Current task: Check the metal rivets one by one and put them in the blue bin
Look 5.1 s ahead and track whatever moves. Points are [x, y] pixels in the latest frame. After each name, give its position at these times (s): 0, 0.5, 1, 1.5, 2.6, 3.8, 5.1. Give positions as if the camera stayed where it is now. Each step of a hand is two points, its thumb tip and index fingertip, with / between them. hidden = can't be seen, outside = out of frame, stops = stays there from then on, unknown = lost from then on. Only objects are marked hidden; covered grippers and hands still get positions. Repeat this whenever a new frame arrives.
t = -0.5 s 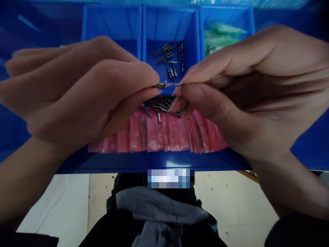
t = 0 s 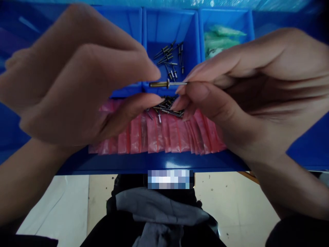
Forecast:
brass-sleeved rivet: [168, 84] [181, 37] hidden hidden hidden hidden hidden
metal rivet: hidden hidden hidden hidden [171, 89] [173, 91] [159, 40]
left hand: [147, 90]/[149, 65] [136, 85]/[146, 65] [147, 94]/[158, 72] [148, 91]/[156, 68] [149, 90]/[149, 87] unknown

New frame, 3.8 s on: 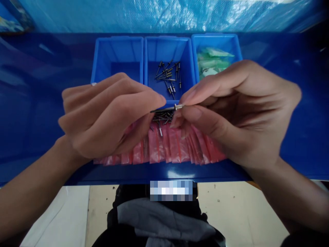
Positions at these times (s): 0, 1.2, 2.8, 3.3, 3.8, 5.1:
metal rivet: [171, 108] [158, 67] [158, 67] [158, 67] hidden hidden
right hand: [180, 110]/[186, 108] [168, 120]/[158, 121] [164, 146]/[159, 112] [181, 117]/[184, 104] unknown

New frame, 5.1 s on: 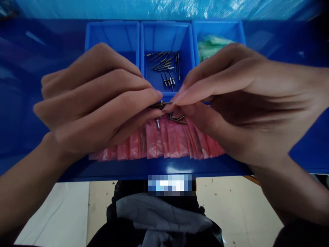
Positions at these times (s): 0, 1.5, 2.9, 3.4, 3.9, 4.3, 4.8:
metal rivet: hidden hidden [165, 103] [168, 103] [178, 54] hidden hidden
silver rivet: [158, 123] [158, 123] [158, 123] [158, 123] [158, 123] [159, 117] [160, 109]
left hand: [142, 122]/[163, 96] [146, 102]/[156, 88] [140, 112]/[146, 107] [144, 116]/[146, 109] [140, 109]/[139, 103] [143, 101]/[151, 90] [142, 98]/[151, 92]
right hand: [193, 89]/[176, 107] [166, 122]/[154, 121] [184, 101]/[186, 99] unknown

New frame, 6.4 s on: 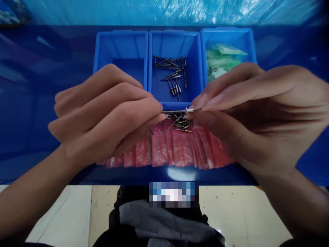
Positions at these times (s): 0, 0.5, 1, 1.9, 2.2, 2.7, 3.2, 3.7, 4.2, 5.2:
silver rivet: [182, 111] [182, 110] [184, 112] [173, 77] [173, 77] hidden hidden hidden hidden hidden
brass-sleeved rivet: hidden hidden hidden hidden hidden [186, 113] [172, 114] [173, 117] [182, 61] hidden
right hand: [193, 109]/[208, 109] [197, 105]/[210, 109] [196, 107]/[212, 106] [186, 123]/[174, 122] [178, 130]/[170, 129] [199, 109]/[191, 114] [191, 121]/[190, 118] [195, 117]/[191, 114] unknown

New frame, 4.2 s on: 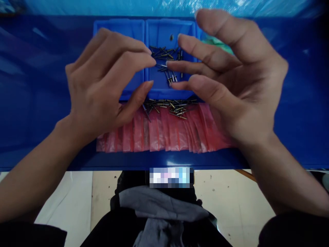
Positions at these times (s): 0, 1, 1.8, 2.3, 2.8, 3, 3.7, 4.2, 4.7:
left hand: [152, 102]/[154, 65] [143, 104]/[154, 93] [144, 106]/[152, 90] [141, 109]/[149, 99] [149, 99]/[159, 87] [149, 98]/[161, 90] [146, 99]/[162, 87] [143, 108]/[177, 91] [144, 107]/[156, 93]
right hand: [191, 86]/[201, 23] [188, 99]/[182, 80] unknown

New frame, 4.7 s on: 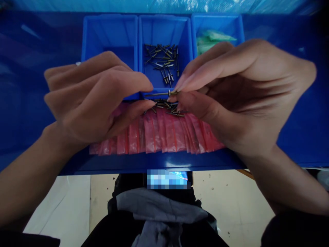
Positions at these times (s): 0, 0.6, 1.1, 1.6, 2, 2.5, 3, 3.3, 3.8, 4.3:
brass-sleeved rivet: [166, 93] [165, 100] [166, 98] hidden hidden hidden hidden hidden hidden hidden
left hand: [137, 107]/[150, 92] [137, 115]/[156, 98] [135, 107]/[147, 92] [125, 97]/[134, 95] [135, 99]/[147, 91] [140, 99]/[157, 89] [137, 105]/[162, 84] [141, 109]/[159, 89] [140, 107]/[161, 88] [137, 107]/[158, 87]
right hand: [160, 117]/[145, 77] [187, 97]/[191, 88] [184, 94]/[188, 87] [199, 76]/[177, 54] [165, 115]/[155, 115] [168, 113]/[161, 115] [172, 105]/[162, 109] [166, 116]/[160, 121] [165, 114]/[161, 117] [167, 122]/[163, 123]

